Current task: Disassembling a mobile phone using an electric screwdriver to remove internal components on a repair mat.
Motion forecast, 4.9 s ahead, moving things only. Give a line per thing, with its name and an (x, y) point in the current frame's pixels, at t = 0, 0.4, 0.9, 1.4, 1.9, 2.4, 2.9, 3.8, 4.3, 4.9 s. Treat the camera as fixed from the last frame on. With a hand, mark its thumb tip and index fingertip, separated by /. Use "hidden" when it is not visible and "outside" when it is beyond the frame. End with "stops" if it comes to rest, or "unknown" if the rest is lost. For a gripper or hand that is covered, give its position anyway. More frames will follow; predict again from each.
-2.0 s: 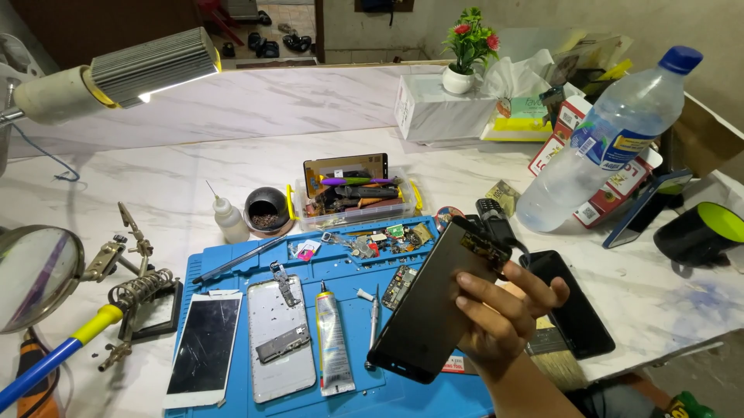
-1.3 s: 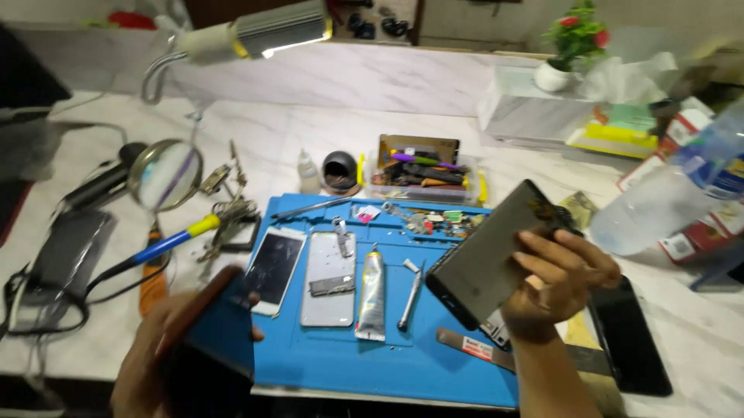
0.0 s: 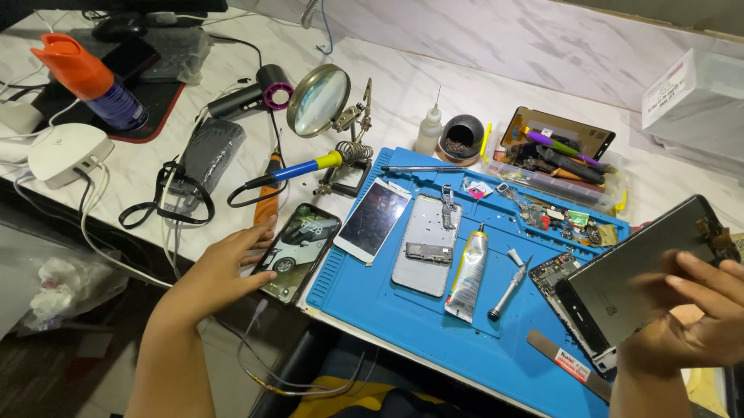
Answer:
black display panel with orange flex cable: (645, 274) (644, 272) (641, 272) (641, 271) (637, 270) (629, 268) (611, 225) (587, 226) (602, 230) (586, 254)
left hand: (273, 280)/(276, 216) (266, 274)/(269, 242) (277, 249)/(265, 244) (279, 242)/(264, 242) (288, 231)/(267, 237) (283, 244)/(263, 244) (478, 313)/(494, 257) (578, 236)/(575, 228) (572, 219)/(570, 211) (573, 224)/(565, 217)
right hand: (666, 247)/(680, 281) (665, 256)/(674, 273) (658, 252)/(669, 271) (654, 253)/(668, 268) (658, 261)/(664, 274) (648, 246)/(659, 267) (607, 249)/(635, 255) (627, 258)/(634, 254) (635, 250)/(641, 249) (623, 249)/(627, 250)

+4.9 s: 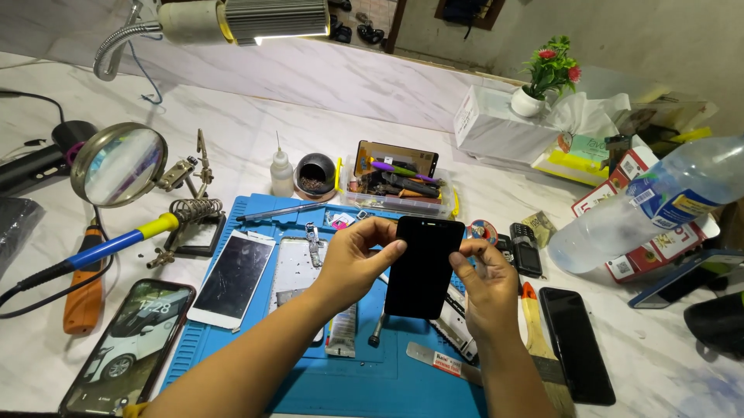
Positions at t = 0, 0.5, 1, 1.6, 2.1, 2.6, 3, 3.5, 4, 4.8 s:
black display panel with orange flex cable: (422, 267) (424, 270) (426, 278) (413, 271) (426, 251) (424, 224) (442, 231) (441, 237) (439, 240) (399, 255)
left hand: (405, 244)/(400, 239) (401, 240)/(399, 237) (407, 246)/(404, 241) (404, 245)/(377, 217) (421, 263)/(398, 208) (419, 259)/(395, 207) (421, 274)/(408, 219) (412, 243)/(415, 225) (415, 248)/(413, 230) (385, 275)/(428, 229)
right hand: (448, 255)/(451, 256) (451, 256)/(455, 257) (453, 255)/(472, 234) (427, 275)/(471, 231) (433, 272)/(481, 238) (432, 267)/(466, 236) (444, 261)/(483, 227) (454, 257)/(486, 240) (452, 256)/(480, 241) (488, 310)/(492, 272)

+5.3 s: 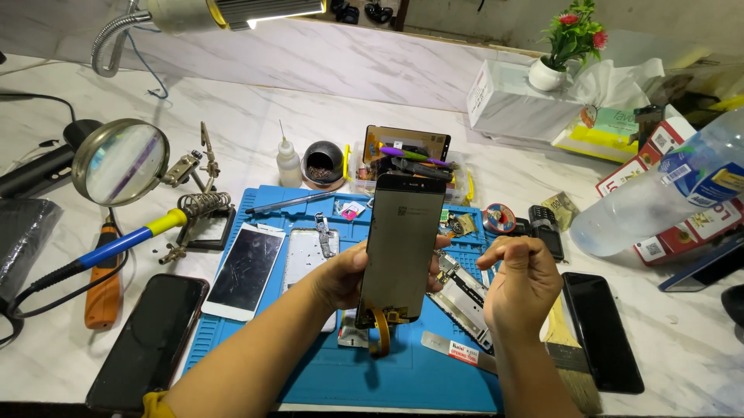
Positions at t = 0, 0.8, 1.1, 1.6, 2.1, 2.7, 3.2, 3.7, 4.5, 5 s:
black display panel with orange flex cable: (401, 248) (362, 194) (370, 196) (436, 242) (445, 248) (447, 236) stops
silver and yellow glue tube: (351, 325) (351, 325) (351, 325) (351, 325) (373, 312) (385, 249) (387, 230) (389, 227) stops
small white glue cap: hidden (402, 271) (402, 271) (402, 271) (402, 271) (416, 256) (430, 241) (445, 239) stops
left hand: (367, 260)/(448, 240) (355, 214)/(383, 164) (351, 211)/(389, 175) (432, 277)/(436, 243) (389, 307)/(363, 276) (386, 262)/(357, 238) (378, 233)/(389, 216) (382, 232)/(395, 213) (383, 232)/(396, 212) (378, 227)/(391, 212)
right hand: (517, 241)/(502, 253) (487, 230)/(489, 227) (430, 251)/(431, 236) (448, 248)/(453, 214) (460, 256)/(468, 236) (405, 279)/(409, 272) (430, 243)/(425, 232) (444, 240)/(447, 236) (446, 241)/(450, 240) (439, 239)/(442, 241)

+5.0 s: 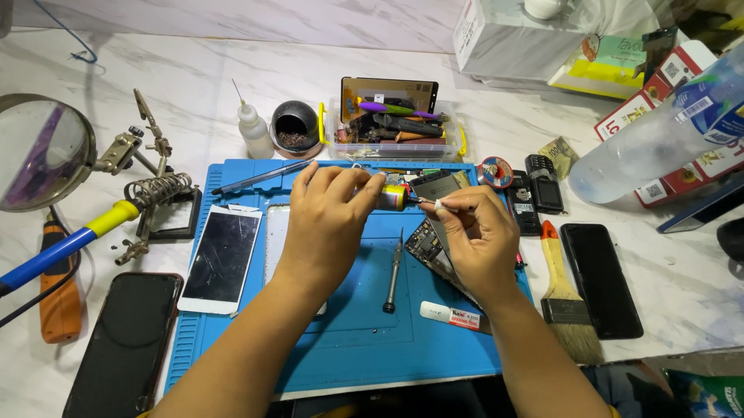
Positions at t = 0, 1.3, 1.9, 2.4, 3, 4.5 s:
black display panel with orange flex cable: (442, 190) (442, 190) (442, 190) (441, 204) (444, 204) (428, 220)
silver and yellow glue tube: (384, 196) (392, 204) (402, 208) (379, 229) (355, 296) hidden
small white glue cap: (441, 203) (428, 217) (433, 214) hidden hidden hidden
left hand: (367, 195)/(381, 177) (377, 202)/(394, 191) (382, 202)/(402, 195) (383, 247)/(382, 173) (391, 239)/(390, 195) (421, 239)/(412, 233)
right hand: (438, 204)/(442, 206) (435, 206)/(436, 233) (437, 205)/(443, 214) (428, 238)/(445, 188) (437, 239)/(453, 189) (434, 246)/(443, 242)

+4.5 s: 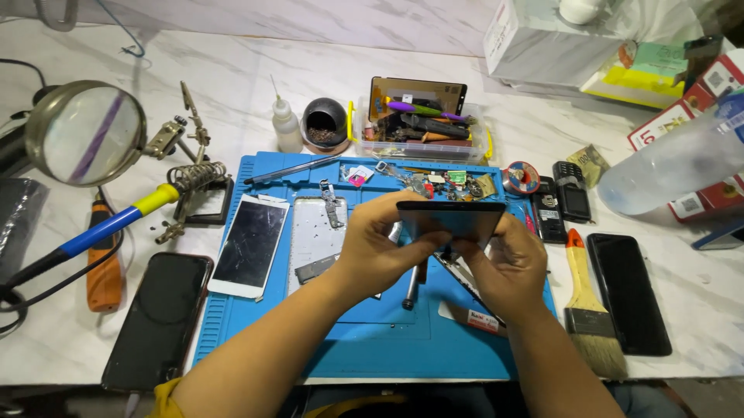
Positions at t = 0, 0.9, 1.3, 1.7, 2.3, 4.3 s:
black display panel with orange flex cable: (451, 221) (487, 197) (491, 176) (485, 180) (410, 237) (404, 237)
orange and black electric screwdriver: (103, 260) (103, 260) (103, 260) (103, 260) (102, 253) outside
left hand: (448, 235)/(439, 229) (438, 237)/(432, 231) (391, 304)/(345, 291) outside (101, 273)/(52, 243) unknown
right hand: (458, 244)/(467, 240) (457, 235)/(467, 221) (481, 212)/(489, 179) (492, 215)/(496, 179) (436, 255)/(433, 216) (443, 242)/(439, 220)

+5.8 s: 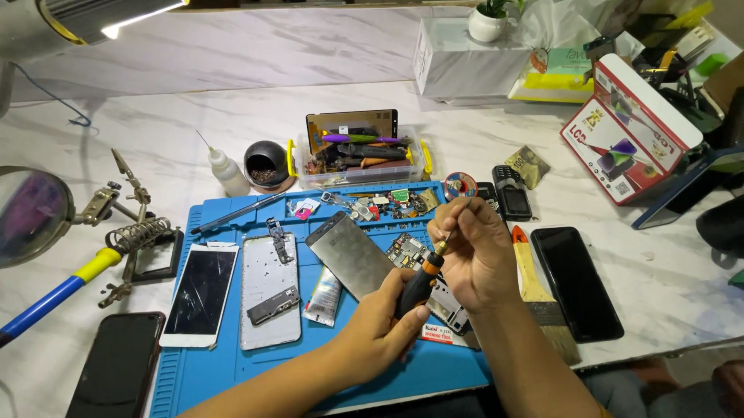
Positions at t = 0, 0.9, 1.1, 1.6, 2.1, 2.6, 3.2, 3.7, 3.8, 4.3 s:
orange and black electric screwdriver: (415, 293) (391, 370) outside outside outside outside outside outside outside outside
flat metal blade with red and white label: (438, 334) (438, 334) (416, 327) (461, 334) (439, 351) (412, 387) (413, 393) (440, 359) (443, 359) (424, 398)
left hand: (429, 308)/(426, 294) (406, 372)/(417, 355) outside outside outside outside outside outside outside outside
right hand: (459, 213)/(454, 218) (447, 298)/(439, 283) (435, 347)/(418, 333) (431, 346)/(433, 342) (398, 360)/(399, 355) (390, 377)/(386, 374) (381, 376)/(387, 379) (393, 359)/(395, 357) (396, 359)/(399, 357) (383, 384)/(385, 384)

